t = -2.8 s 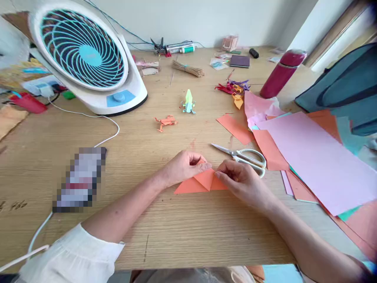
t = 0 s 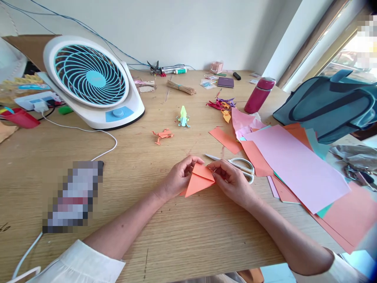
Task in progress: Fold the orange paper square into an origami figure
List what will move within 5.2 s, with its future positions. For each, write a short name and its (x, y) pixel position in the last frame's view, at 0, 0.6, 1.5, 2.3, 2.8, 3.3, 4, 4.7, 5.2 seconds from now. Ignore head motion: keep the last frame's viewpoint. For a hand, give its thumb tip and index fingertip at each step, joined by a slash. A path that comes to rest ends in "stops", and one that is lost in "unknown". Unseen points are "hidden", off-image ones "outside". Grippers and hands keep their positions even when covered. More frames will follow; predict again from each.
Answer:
folded orange origami paper: (200, 178) (203, 179) (195, 183) (192, 188) (196, 199) (199, 215) (203, 228) (205, 214) (214, 219)
left hand: (205, 175)/(203, 166) (202, 169)/(202, 171) (200, 176)/(198, 172) (192, 159)/(193, 170) (187, 182)/(200, 177) (191, 192)/(194, 191) (193, 197)/(196, 203) (204, 220)/(200, 208) (210, 223)/(209, 214)
right hand: (214, 174)/(208, 170) (217, 176)/(209, 170) (214, 193)/(204, 180) (207, 198)/(199, 187) (206, 190)/(201, 178) (204, 206)/(198, 196) (210, 212)/(211, 209) (214, 207)/(213, 209) (216, 206)/(217, 210)

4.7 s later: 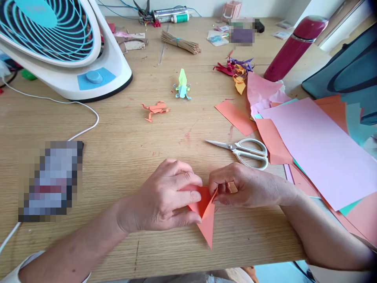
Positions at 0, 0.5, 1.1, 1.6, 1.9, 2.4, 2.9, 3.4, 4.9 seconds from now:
folded orange origami paper: (204, 210) (215, 215) (217, 210) (217, 207) (217, 208) (217, 209) (214, 209) (210, 206) (209, 205)
left hand: (202, 220)/(199, 204) (209, 220)/(209, 208) (214, 204)/(212, 201) (211, 203)/(205, 199) (207, 201)/(206, 199) (208, 203)/(207, 200) (203, 199)/(201, 203) (184, 196)/(187, 199) (176, 191)/(178, 197)
right hand: (216, 202)/(214, 203) (219, 200)/(220, 205) (228, 200)/(220, 205) (231, 191)/(231, 196) (224, 195)/(224, 199) (221, 200)/(223, 204) (216, 206)/(219, 208) (213, 205)/(227, 209) (211, 193)/(227, 200)

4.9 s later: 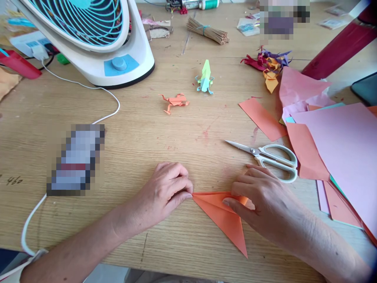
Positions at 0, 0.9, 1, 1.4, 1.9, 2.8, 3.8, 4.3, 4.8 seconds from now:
folded orange origami paper: (223, 211) (223, 210) (223, 210) (228, 212) (231, 212) (229, 218) (226, 183) (224, 177) (220, 178)
left hand: (189, 190)/(190, 196) (199, 200)/(195, 193) (204, 199)/(198, 193) (218, 198)/(212, 196) (219, 200)/(218, 193) (216, 200)/(220, 200) (234, 164)/(226, 150) (227, 151)/(230, 154) (220, 149)/(228, 158)
right hand: (226, 197)/(244, 209) (226, 197)/(243, 207) (226, 196)/(242, 207) (227, 194)/(240, 206) (230, 191)/(237, 199) (231, 194)/(236, 200) (242, 178)/(240, 186) (244, 178)/(243, 187) (241, 179)/(240, 190)

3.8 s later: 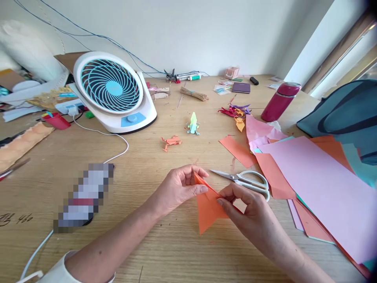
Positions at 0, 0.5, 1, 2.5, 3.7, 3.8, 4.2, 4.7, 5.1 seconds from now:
left hand: (211, 187)/(207, 177) (205, 178)/(209, 180) (201, 177)/(208, 183) (201, 174)/(206, 181) (199, 172)/(201, 181) (202, 171)/(203, 180) (204, 174)/(204, 182) (208, 165)/(212, 170) (225, 193)/(209, 193)
right hand: (222, 199)/(220, 206) (223, 199)/(222, 207) (221, 200)/(221, 210) (219, 201)/(221, 211) (212, 204)/(212, 214) (211, 204)/(213, 213) (207, 207)/(210, 213) (210, 199)/(217, 211) (213, 198)/(219, 209)

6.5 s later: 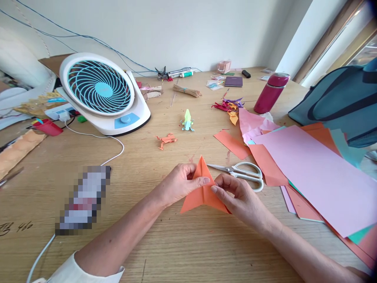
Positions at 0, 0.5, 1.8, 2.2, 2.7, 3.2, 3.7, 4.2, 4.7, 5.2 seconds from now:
folded orange origami paper: (203, 191) (203, 188) (213, 179) (213, 178) (212, 178) (211, 177) (212, 180) stops
left hand: (214, 180)/(205, 185) (213, 182)/(208, 183) (210, 185)/(209, 185) (212, 184)/(209, 186) (210, 184)/(208, 185) (211, 182)/(211, 183) (211, 179)/(217, 170) (210, 181)/(216, 171) (210, 183)/(207, 187) (217, 184)/(207, 188)
right hand: (210, 186)/(216, 196) (214, 179)/(217, 194) (211, 182)/(209, 182) (211, 184)/(214, 186) (214, 180)/(218, 188) (214, 178)/(216, 188) (214, 179)/(218, 184) (215, 179)/(219, 185) (215, 179)/(217, 184) (214, 183)/(218, 188)

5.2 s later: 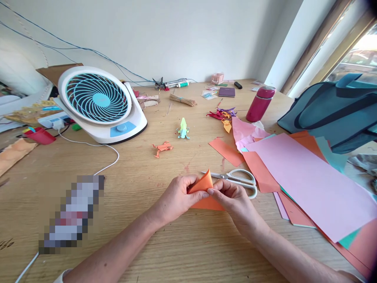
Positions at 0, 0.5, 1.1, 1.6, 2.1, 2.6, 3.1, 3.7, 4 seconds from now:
folded orange origami paper: (206, 190) (207, 194) (206, 194) (207, 196) (206, 195) (205, 198) (207, 199) stops
left hand: (211, 192)/(202, 196) (209, 195)/(194, 200) (211, 194)/(196, 200) (211, 195)/(195, 200) (210, 190)/(203, 195) (209, 190)/(201, 198) (210, 189)/(202, 199) (210, 191)/(202, 202) (209, 193)/(203, 202)
right hand: (208, 191)/(213, 196) (208, 190)/(211, 196) (209, 191)/(212, 194) (207, 191)/(211, 196) (207, 193)/(212, 195) (209, 188)/(212, 195) (209, 189)/(210, 194) (210, 187)/(212, 191) (220, 178)/(220, 180)

